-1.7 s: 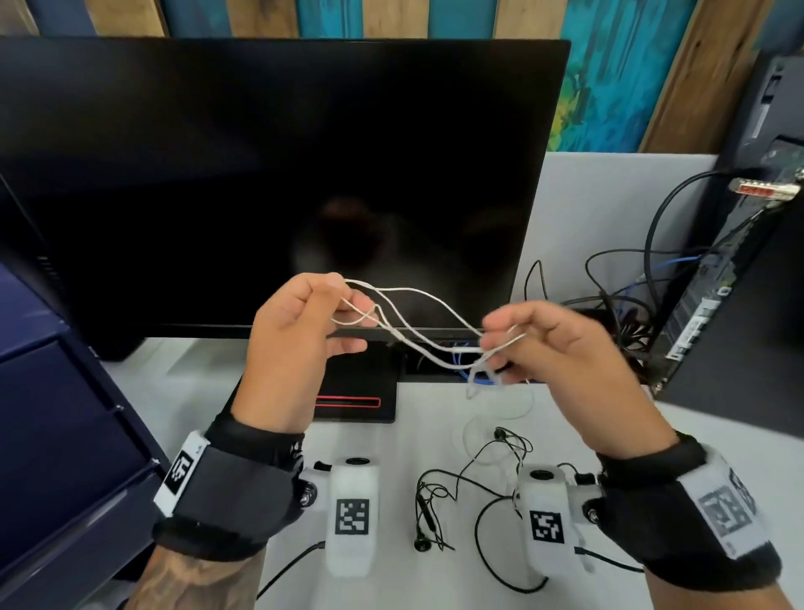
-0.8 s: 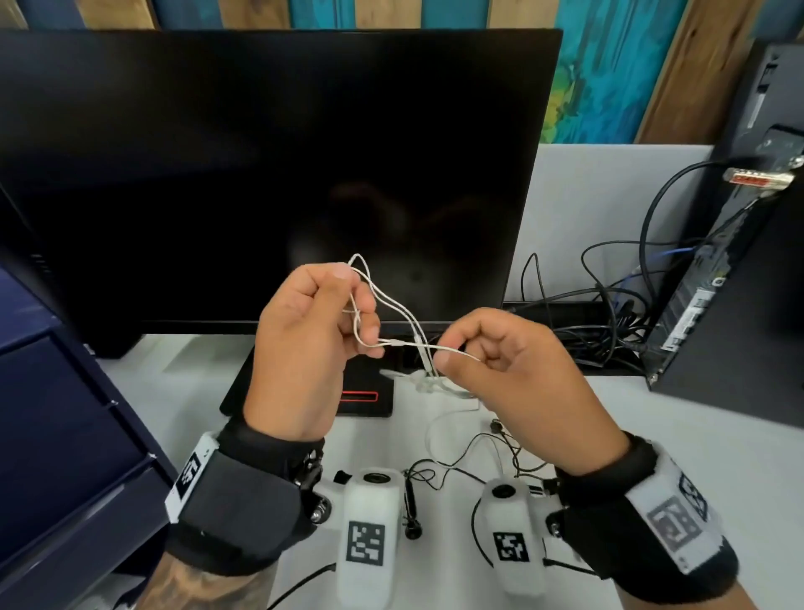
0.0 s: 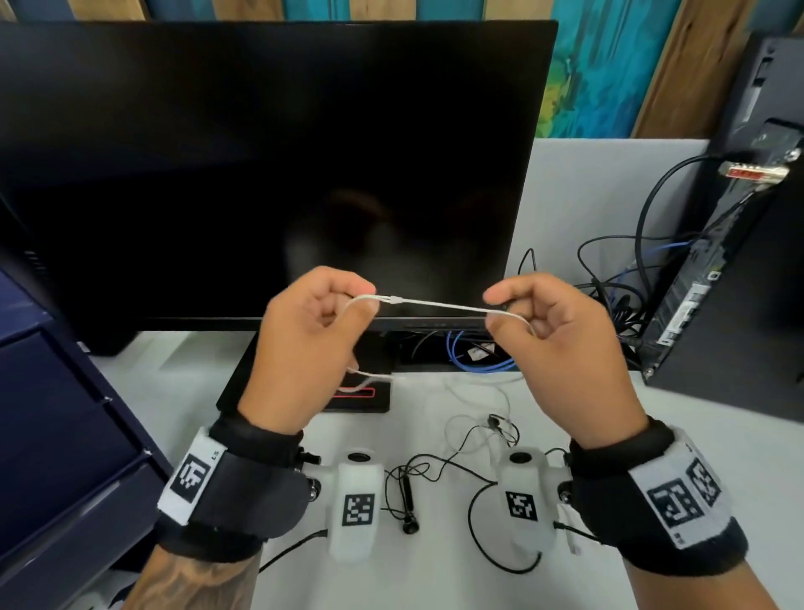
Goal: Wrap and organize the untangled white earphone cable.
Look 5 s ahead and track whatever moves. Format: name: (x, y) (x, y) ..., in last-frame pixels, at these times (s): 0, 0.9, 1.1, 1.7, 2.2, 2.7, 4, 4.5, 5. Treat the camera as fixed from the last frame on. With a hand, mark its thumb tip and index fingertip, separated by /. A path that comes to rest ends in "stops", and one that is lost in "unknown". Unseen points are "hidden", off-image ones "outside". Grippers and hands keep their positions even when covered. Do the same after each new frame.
white earphone cable: (430, 321) (415, 324) (408, 323) (402, 320) (423, 352) (463, 329) (435, 339) (466, 284) (486, 281)
left hand: (367, 298)/(375, 296) (315, 295)/(313, 307) (314, 295)/(311, 306) (297, 291)/(289, 299) (372, 262)/(361, 283) (375, 303)/(346, 317) (422, 307)/(416, 322) (441, 310)/(458, 348) (466, 308)/(462, 379)
right hand: (492, 313)/(487, 302) (525, 285)/(538, 306) (533, 289)/(537, 302) (546, 288)/(555, 297) (545, 256)/(559, 308) (590, 311)/(644, 319) (486, 335)/(491, 287) (510, 229)/(529, 244) (630, 81)/(630, 110)

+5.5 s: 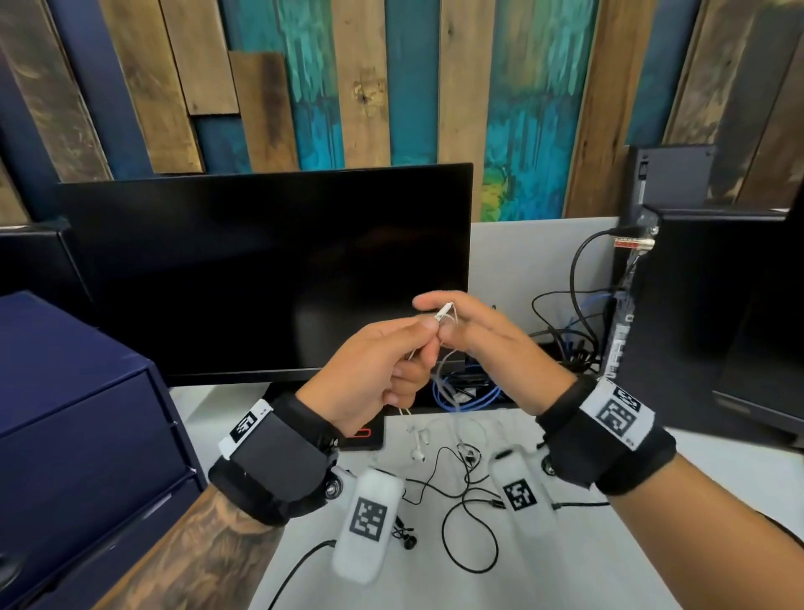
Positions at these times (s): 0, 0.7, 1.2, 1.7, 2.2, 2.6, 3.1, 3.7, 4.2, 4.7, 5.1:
white earphone cable: (440, 340) (449, 346) (424, 362) (441, 339) (421, 343) (395, 335) (394, 331) (416, 348) (400, 384) (438, 371) (419, 356)
left hand: (431, 322)/(423, 362) (452, 326)/(467, 354) (415, 298)/(437, 293) (428, 272)/(439, 264) (407, 273)/(418, 263) (367, 287)/(382, 278) (376, 284)/(399, 276) (403, 280)/(413, 278) (415, 345)/(427, 360) (442, 339)/(454, 358) (422, 316)/(447, 321)
right hand: (441, 336)/(412, 306) (458, 335)/(446, 355) (410, 474)/(403, 470) (392, 463)/(399, 454) (408, 419)/(421, 427) (449, 387)/(452, 410) (457, 378)/(456, 399) (434, 380)/(428, 397) (433, 409)/(443, 437) (478, 341)/(463, 339) (407, 426)/(400, 443)

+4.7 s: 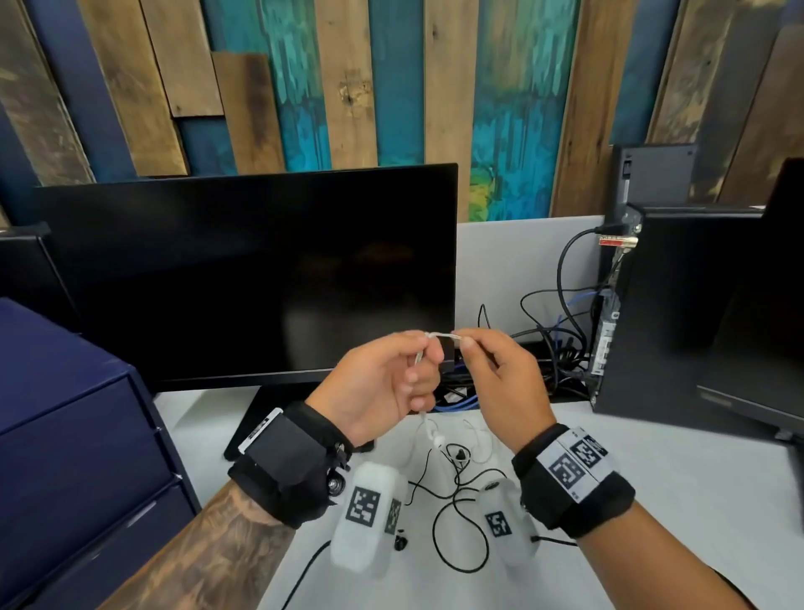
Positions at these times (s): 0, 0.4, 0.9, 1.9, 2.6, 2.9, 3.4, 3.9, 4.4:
white earphone cable: (425, 371) (406, 357) (424, 372) (391, 315) (415, 376) (425, 376) (392, 363) (418, 359) (409, 386)
left hand: (428, 339)/(440, 358) (409, 316)/(433, 321) (426, 344)/(440, 366) (366, 262)/(386, 252) (425, 343)/(439, 361) (432, 328)/(441, 349) (404, 325)/(421, 337) (408, 308)/(428, 314) (418, 355)/(430, 385)
right hand: (465, 341)/(450, 339) (395, 427)/(388, 444) (454, 335)/(443, 341) (445, 379)/(446, 403) (456, 353)/(449, 368) (456, 330)/(446, 338) (418, 385)/(420, 408) (427, 368)/(412, 378) (444, 352)/(436, 364)

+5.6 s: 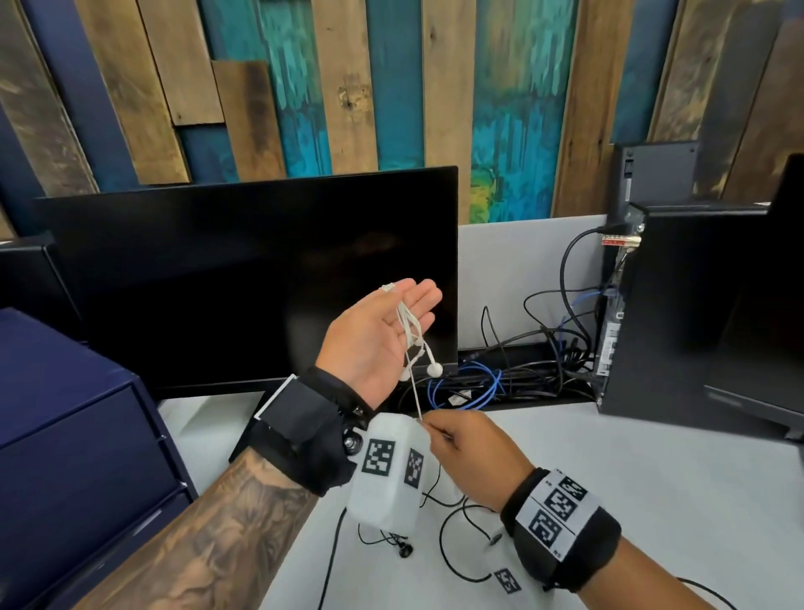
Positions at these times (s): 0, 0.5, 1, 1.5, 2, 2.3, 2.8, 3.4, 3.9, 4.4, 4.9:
white earphone cable: (412, 337) (405, 391) (418, 402) (429, 386) (430, 383) (431, 383) (437, 384) (433, 374) (433, 370) (415, 366) (426, 376)
left hand: (397, 295)/(414, 284) (419, 361)/(433, 366) (432, 392)/(434, 416) (434, 369)/(439, 375) (429, 352)/(433, 376) (429, 356)/(431, 378) (431, 361)/(439, 376) (426, 356)/(437, 369) (427, 351)/(439, 360) (409, 340)/(419, 350) (419, 348)/(425, 354)
right hand: (418, 424)/(439, 453) (441, 394)/(435, 411) (427, 414)/(421, 403) (443, 384)/(450, 400) (461, 365)/(458, 368) (440, 377)/(440, 367) (438, 392)/(442, 373) (435, 389)/(427, 379) (430, 371)/(419, 374) (433, 383)/(432, 358) (463, 362)/(458, 364)

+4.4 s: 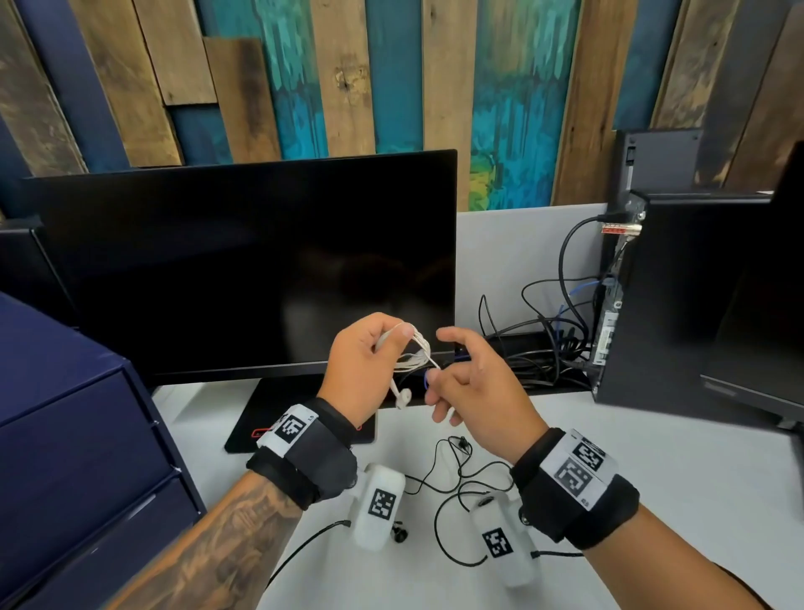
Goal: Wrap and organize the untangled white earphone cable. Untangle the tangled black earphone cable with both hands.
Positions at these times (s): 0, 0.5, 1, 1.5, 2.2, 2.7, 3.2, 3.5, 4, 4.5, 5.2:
white earphone cable: (412, 353) (423, 363) (422, 359) (420, 363) (421, 370) (400, 386) (343, 434) (330, 458) (323, 471) (329, 469) hidden
left hand: (406, 327)/(416, 338) (416, 336)/(423, 342) (417, 330)/(424, 334) (420, 334)/(423, 338) (408, 333)/(417, 357) (386, 358)/(398, 377) (339, 411)/(341, 417) (318, 445)/(321, 447) (302, 461)/(301, 447) (308, 460)/(300, 452) (440, 449)/(442, 439)
right hand: (430, 370)/(430, 345) (460, 350)/(455, 352) (435, 360)/(416, 358) (430, 360)/(423, 363) (437, 361)/(443, 367) (419, 369)/(426, 367) (351, 417)/(356, 409) (339, 447)/(338, 441) (335, 458)/(334, 450) (354, 435)/(356, 435) (447, 446)/(454, 436)

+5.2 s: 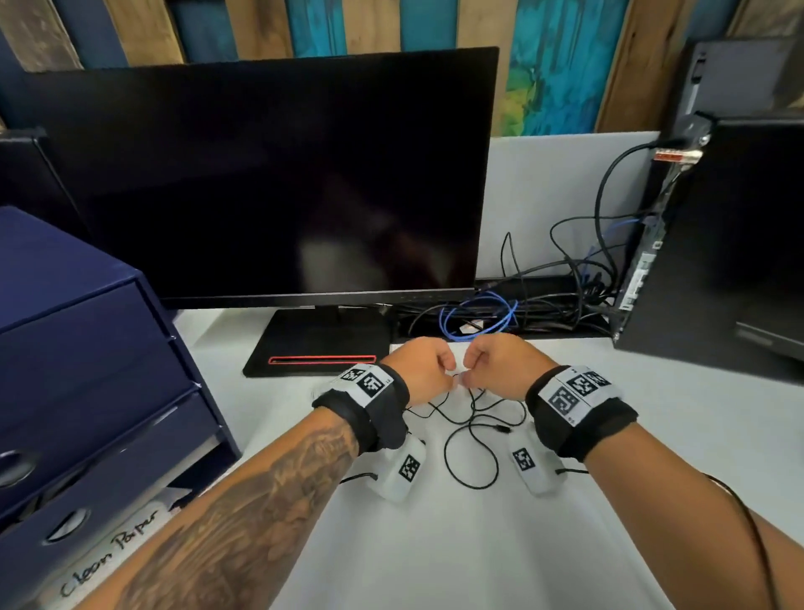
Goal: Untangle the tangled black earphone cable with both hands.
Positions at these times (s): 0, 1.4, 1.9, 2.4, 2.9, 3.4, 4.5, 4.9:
black earphone cable: (467, 421) (466, 346) (436, 314) (461, 304) (465, 300) (462, 284) (459, 289) (448, 286)
left hand: (451, 382)/(454, 373) (436, 311)/(444, 295) (417, 281)/(421, 261) (433, 283)/(429, 287) (456, 315)/(459, 310) (458, 307)/(460, 285) (461, 300)/(469, 304) (457, 283)/(459, 281)
right hand: (459, 380)/(467, 371) (496, 301)/(494, 294) (436, 360)/(427, 349) (473, 306)/(466, 304) (490, 295)/(482, 288) (490, 282)/(492, 270) (487, 282)/(477, 268) (491, 289)/(468, 279)

